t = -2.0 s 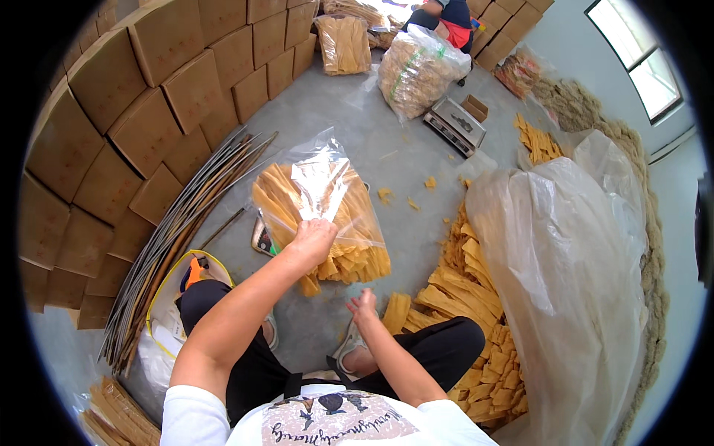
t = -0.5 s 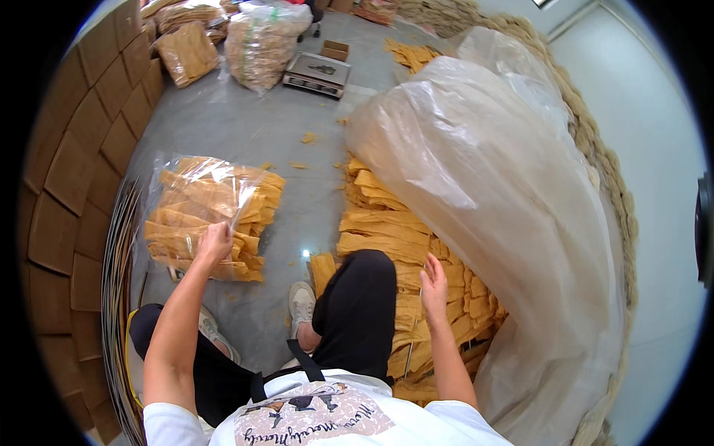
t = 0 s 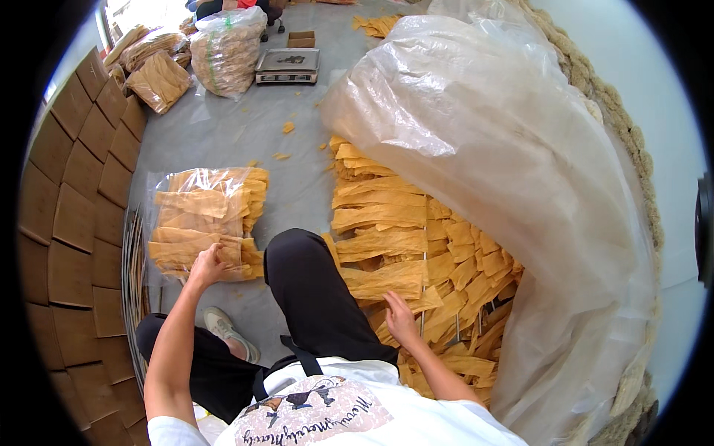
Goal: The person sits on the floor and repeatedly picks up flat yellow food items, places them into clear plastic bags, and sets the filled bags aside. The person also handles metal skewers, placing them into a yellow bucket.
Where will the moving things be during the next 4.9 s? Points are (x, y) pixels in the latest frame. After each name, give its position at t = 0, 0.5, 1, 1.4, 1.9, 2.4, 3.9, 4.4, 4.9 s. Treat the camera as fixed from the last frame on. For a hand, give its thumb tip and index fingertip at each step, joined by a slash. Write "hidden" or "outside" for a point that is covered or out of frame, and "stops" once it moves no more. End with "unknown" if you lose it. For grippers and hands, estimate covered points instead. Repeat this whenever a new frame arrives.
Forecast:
clear plastic bag of yellow strips: (205, 221) (206, 222) (206, 222) (206, 222) (206, 222) (206, 222) (206, 222) (206, 222) (190, 217)
flat yellow tofu skin strip: (330, 250) (330, 250) (330, 250) (330, 250) (330, 250) hidden (312, 203) (337, 224) (317, 215)
flat yellow tofu skin strip: (386, 282) (386, 282) (386, 282) (386, 287) (366, 239) (331, 275) (280, 241) (309, 240) (282, 223)
left hand: (222, 263)/(221, 246) (167, 275)/(162, 261) (171, 267)/(170, 253) (171, 273)/(171, 259) (169, 274)/(168, 260) (172, 272)/(172, 259) (272, 200)/(278, 186) (265, 249)/(254, 238) (236, 216)/(235, 209)
right hand: (387, 311)/(388, 294) (336, 297)/(339, 284) (410, 299)/(412, 280) (402, 304)/(400, 290) (386, 277)/(392, 269) (341, 323)/(352, 307) (329, 262)/(327, 239) (350, 258)/(348, 243) (315, 225)/(308, 217)

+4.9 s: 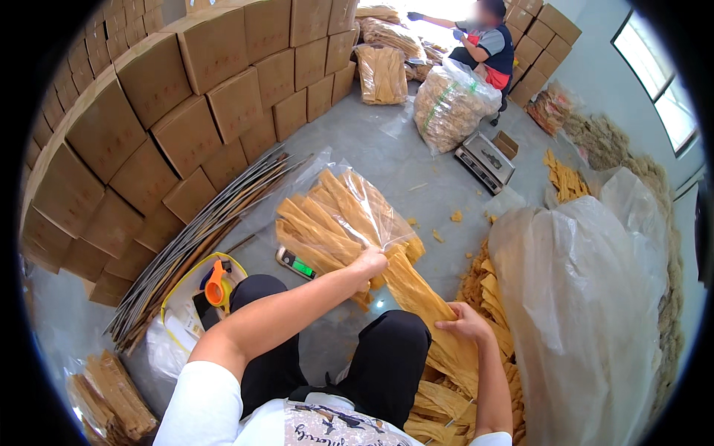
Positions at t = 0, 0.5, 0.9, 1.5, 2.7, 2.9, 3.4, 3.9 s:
clear plastic bag of yellow strips: (343, 223) (333, 222) (329, 224) (328, 222) (335, 227) (341, 225) (344, 235) (345, 236)
flat yellow tofu skin strip: (431, 309) (423, 276) (408, 263) (381, 220) hidden hidden hidden hidden
flat yellow tofu skin strip: (430, 314) (421, 277) (405, 265) (380, 221) hidden hidden hidden hidden
folded yellow tofu skin strip: hidden hidden hidden hidden hidden hidden (416, 423) (437, 415)
left hand: (387, 265)/(387, 256) (398, 262)/(394, 254) (400, 263)/(394, 254) (402, 262)/(398, 266) (401, 261)/(399, 265) (394, 261)/(393, 264) (370, 273)/(365, 264) (412, 317)/(434, 299)
right hand: (438, 327)/(435, 314) (403, 267)/(401, 259) (402, 258)/(399, 252) (387, 236)/(389, 229) (388, 272)/(386, 270) (400, 284)/(395, 279) (444, 438)/(447, 436) (440, 430)/(430, 433)

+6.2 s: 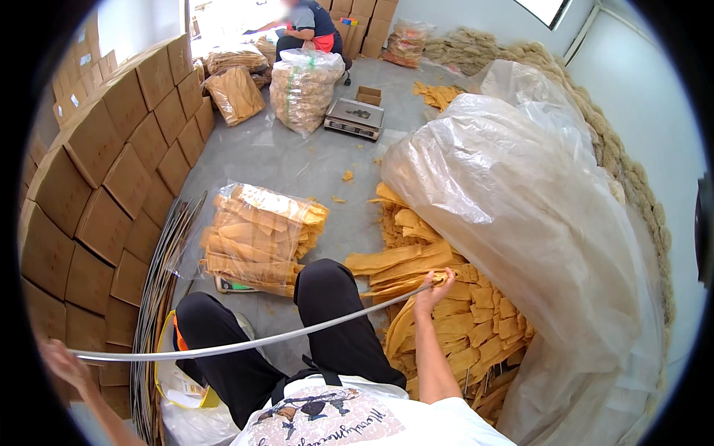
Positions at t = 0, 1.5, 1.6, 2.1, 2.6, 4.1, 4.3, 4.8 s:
long metal skewer: (259, 342) (141, 313) (141, 313) hidden hidden hidden hidden hidden
folded yellow tofu skin strip: (411, 307) (438, 307) (435, 309) (442, 273) (389, 257) (381, 261) (387, 268) (386, 267)
folded yellow tofu skin strip: hidden hidden hidden hidden hidden (435, 300) (446, 284) (408, 281)
left hand: (65, 342)/(55, 328) (111, 382)/(91, 372) (110, 375)/(88, 364) (203, 256)/(196, 213) (392, 292)/(393, 279) (388, 275)/(384, 258) (391, 281)/(390, 259) (385, 274)/(384, 255)
right hand: (432, 272)/(445, 269) (453, 279)/(452, 286) (452, 277)/(451, 286) (458, 250)/(456, 236) (436, 269)/(434, 246) (459, 277)/(457, 279) (473, 268)/(470, 267) (426, 275)/(427, 276)

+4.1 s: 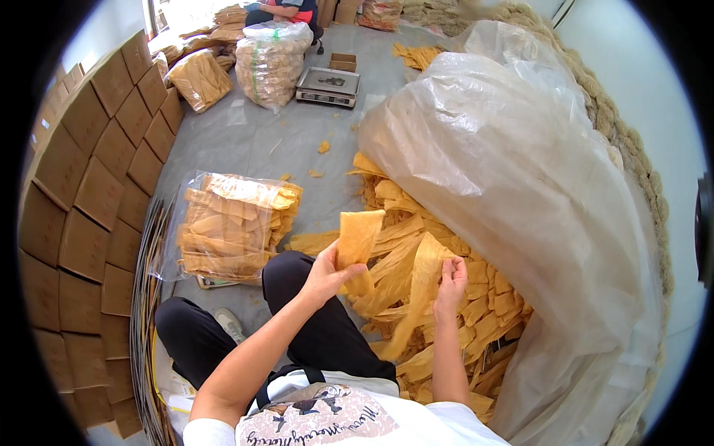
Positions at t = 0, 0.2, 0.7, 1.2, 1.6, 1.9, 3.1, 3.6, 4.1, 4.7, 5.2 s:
clear plastic bag of yellow strips: (232, 226) (232, 226) (232, 226) (232, 226) (232, 226) (232, 226) (209, 217) (212, 217) (217, 212) (220, 215) (230, 217)
folded yellow tofu skin strip: (358, 248) (365, 254) (363, 254) (364, 232) (372, 239) (363, 250) (250, 200) hidden hidden hidden hidden
folded yellow tofu skin strip: (423, 284) (432, 272) (387, 272) (366, 234) (375, 241) (364, 253) (253, 200) hidden hidden hidden hidden
left hand: (365, 265)/(361, 245) (370, 271)/(368, 245) (363, 263)/(360, 242) (355, 241)/(351, 214) (303, 220)/(302, 199) (281, 262)/(282, 245) (275, 219)/(270, 218) (270, 219)/(269, 219) (271, 221)/(267, 220) (267, 228)/(264, 225) (266, 231)/(265, 230)
right hand: (449, 259)/(446, 260) (463, 253)/(459, 252) (407, 265)/(408, 266) (371, 284)/(391, 246) (378, 282)/(387, 260) (371, 276)/(377, 249) (262, 211)/(265, 204) (294, 224)/(306, 219) (279, 226)/(289, 222) (271, 223)/(285, 233) (372, 253)/(387, 234)

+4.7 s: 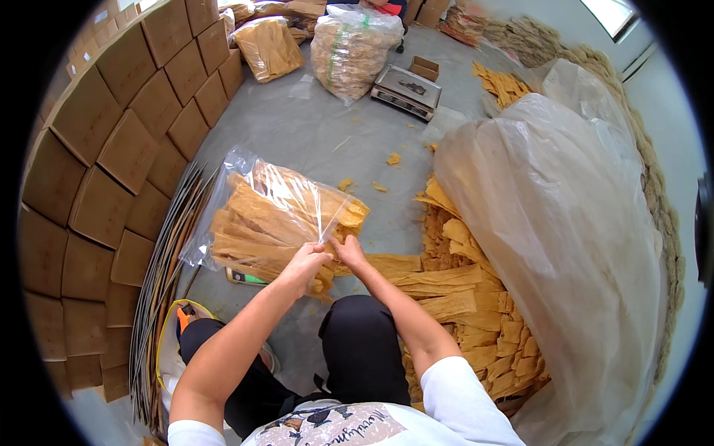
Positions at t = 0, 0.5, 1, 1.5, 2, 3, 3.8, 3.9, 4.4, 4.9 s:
clear plastic bag of yellow strips: (279, 220) (290, 224) (293, 224) (294, 225) (290, 223) (268, 222) (258, 226) (259, 225) (259, 229) (270, 226)
flat yellow tofu skin strip: (444, 308) (444, 308) (436, 312) (434, 306) (423, 283) (361, 284) (342, 273) (331, 270) (301, 269) (302, 265)
flat yellow tofu skin strip: (435, 282) (435, 282) (435, 282) (435, 282) (424, 281) (370, 280) (360, 272) (354, 269) (324, 268) (311, 266)
right hand: (330, 234)/(341, 247) (425, 290)/(446, 276) (437, 305)/(452, 319) (433, 303)/(438, 304) (433, 283)/(436, 289) (386, 275)/(377, 249) (350, 249)/(346, 231) (338, 247)/(333, 232) (328, 246)/(324, 234) (357, 275)/(359, 263)

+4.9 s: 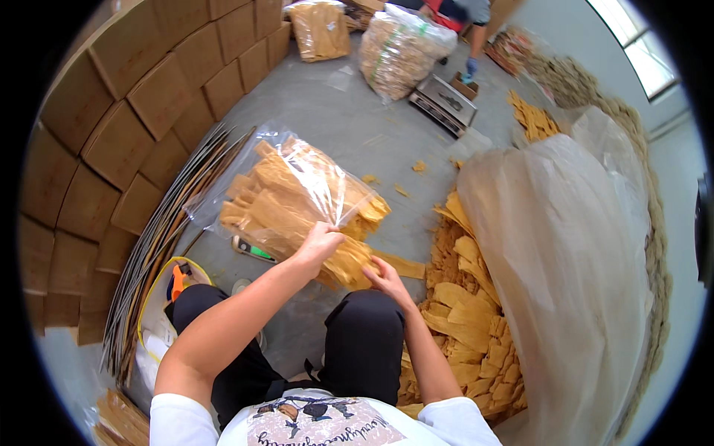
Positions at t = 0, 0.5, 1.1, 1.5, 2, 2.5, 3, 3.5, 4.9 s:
clear plastic bag of yellow strips: (292, 203) (307, 203) (302, 199) (300, 197) (294, 197) (291, 201) stops
flat yellow tofu skin strip: (324, 248) (304, 243) hidden hidden hidden hidden hidden hidden hidden
flat yellow tofu skin strip: (321, 251) (302, 245) hidden hidden hidden hidden hidden hidden hidden
long yellow tofu skin strip: (393, 264) (393, 264) (384, 266) (375, 297) (434, 260) (408, 241) (404, 244) (376, 224) (321, 231)
left hand: (344, 238)/(340, 231) (336, 248)/(335, 243) (331, 253)/(331, 249) (334, 251)/(333, 248) (342, 251)/(340, 248) (342, 251)/(342, 243) (337, 245)/(337, 236) (340, 246)/(337, 237) (338, 249)/(341, 242)
right hand: (365, 269)/(367, 258) (389, 280)/(394, 276) (384, 278)/(381, 262) (376, 301)/(379, 293) (425, 279)/(430, 286) (420, 249)/(425, 242) (414, 252)/(417, 247) (392, 234)/(387, 231) (400, 264)/(401, 262)

